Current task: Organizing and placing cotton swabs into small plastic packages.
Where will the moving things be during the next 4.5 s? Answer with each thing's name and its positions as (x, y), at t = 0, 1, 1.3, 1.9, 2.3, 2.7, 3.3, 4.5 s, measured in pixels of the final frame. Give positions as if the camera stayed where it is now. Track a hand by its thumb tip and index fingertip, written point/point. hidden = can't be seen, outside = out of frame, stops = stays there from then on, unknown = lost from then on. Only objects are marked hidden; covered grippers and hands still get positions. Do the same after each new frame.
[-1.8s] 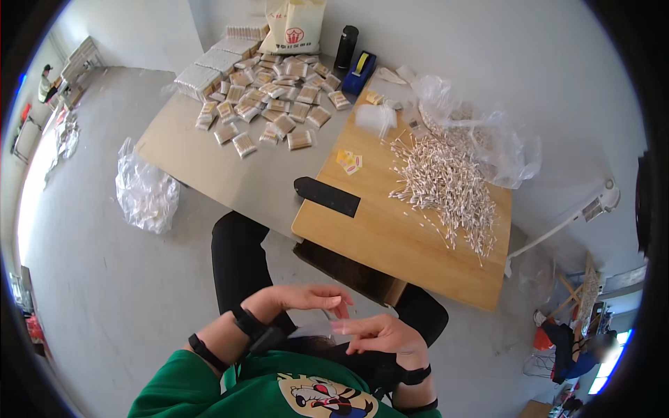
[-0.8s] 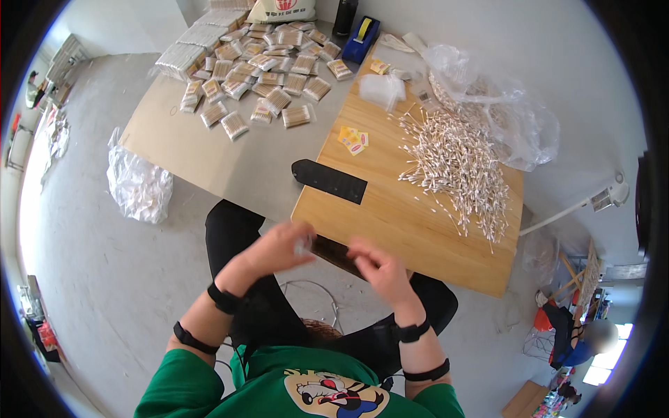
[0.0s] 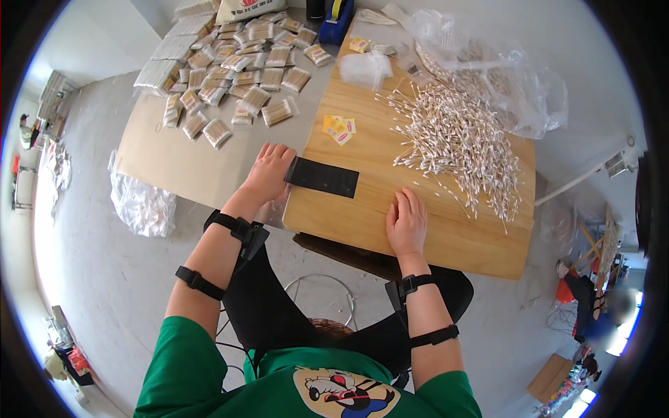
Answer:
small clear plastic bag: (286, 172) (294, 172) (300, 174) (293, 171) stops
left hand: (285, 180)/(293, 155) (287, 181)/(308, 150) (292, 183)/(318, 151) (346, 192)/(342, 161) (354, 191)/(347, 165) (360, 191)/(358, 168) (368, 199)/(368, 174) (371, 202)/(369, 178)

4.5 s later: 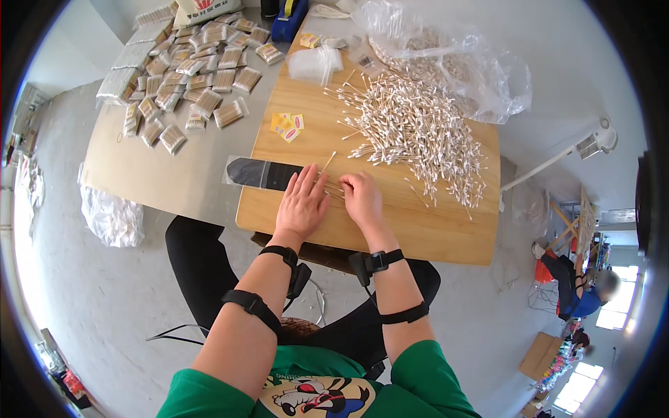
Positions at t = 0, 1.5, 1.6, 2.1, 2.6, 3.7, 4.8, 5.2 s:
right hand: (344, 183)/(343, 181) (345, 164)/(349, 155) (345, 157)/(350, 148) (365, 173)/(367, 173) (368, 182)/(370, 179) (357, 178)/(362, 178) (354, 171)/(353, 168) (359, 172)/(357, 169)

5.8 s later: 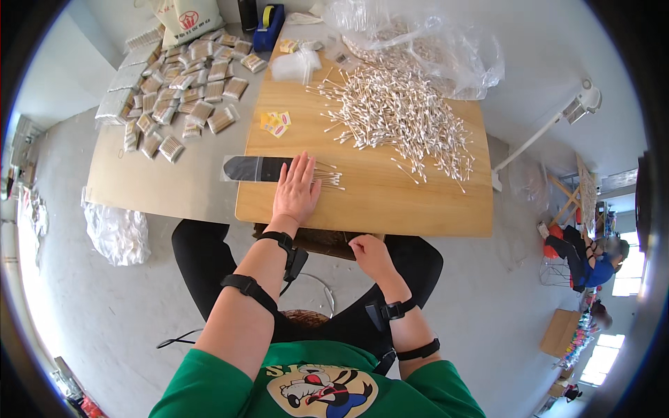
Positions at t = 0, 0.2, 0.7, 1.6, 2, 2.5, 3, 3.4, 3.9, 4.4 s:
left hand: (318, 181)/(311, 157) (313, 178)/(306, 154) (316, 177)/(314, 158) (323, 187)/(317, 162) (322, 187)/(318, 165) stops
right hand: (353, 244)/(352, 243) (349, 213)/(355, 195) (327, 190)/(344, 163) (377, 180)/(387, 163) (397, 179)/(397, 171) (365, 163)/(366, 156) (361, 166)/(363, 165) (364, 154)/(366, 152) (377, 173)/(380, 168) (373, 167)/(378, 166)

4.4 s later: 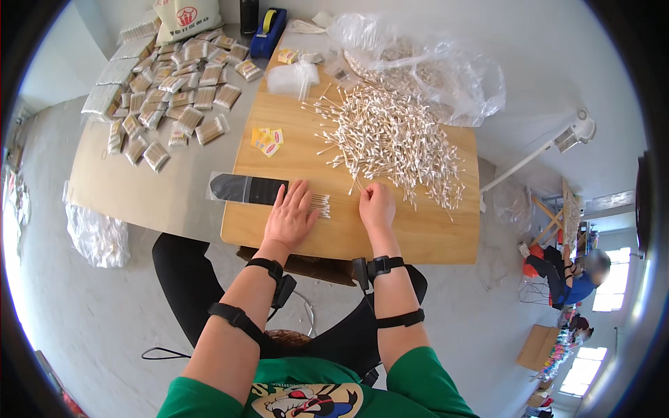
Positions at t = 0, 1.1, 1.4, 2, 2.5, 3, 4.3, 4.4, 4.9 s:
small bunch of cotton swabs: (316, 206) (313, 197) (313, 199) (314, 199) (307, 200) (304, 195) (300, 192) (305, 194) (306, 197)
left hand: (317, 210)/(309, 189) (309, 205)/(303, 182) (306, 204)/(301, 181) (297, 179)/(291, 159) (278, 173)/(277, 158) (285, 193)/(288, 186) (277, 258)/(278, 247) (281, 251)/(278, 236) (295, 273)/(294, 256)
right hand: (362, 191)/(368, 190) (321, 178)/(322, 176) (322, 175)/(323, 174) (345, 189)/(343, 179) (333, 181)/(330, 171) (298, 209)/(318, 179) (293, 202)/(314, 173) (296, 205)/(316, 177) (300, 208)/(319, 179)

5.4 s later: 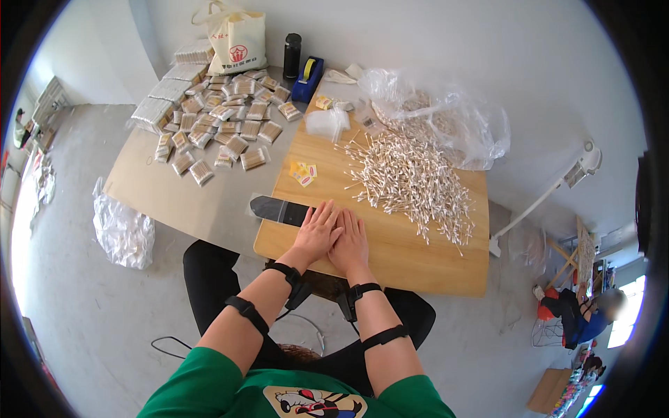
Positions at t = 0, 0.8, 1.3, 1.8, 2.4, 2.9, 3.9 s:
right hand: (331, 236)/(342, 211) (352, 216)/(362, 216) (583, 257)/(560, 216) (395, 335)/(427, 261) (341, 251)/(359, 223) (340, 239)/(354, 216) (340, 236)/(348, 216)

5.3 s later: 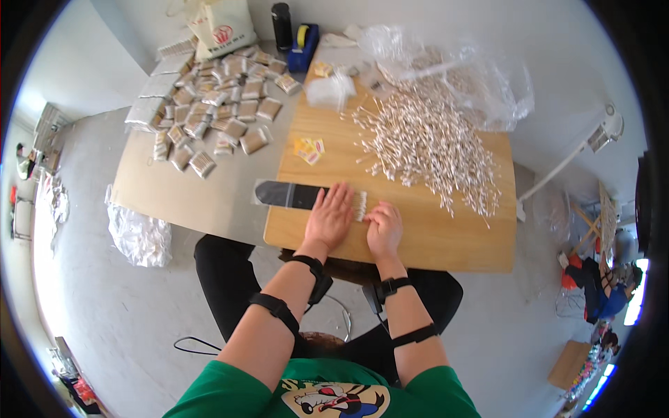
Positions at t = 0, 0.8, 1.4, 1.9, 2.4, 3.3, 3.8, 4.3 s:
right hand: (372, 218)/(368, 220) (371, 214)/(366, 215) (373, 215)/(366, 214) (372, 217)/(366, 218) (371, 217)/(366, 220) (373, 216)/(366, 209) stops

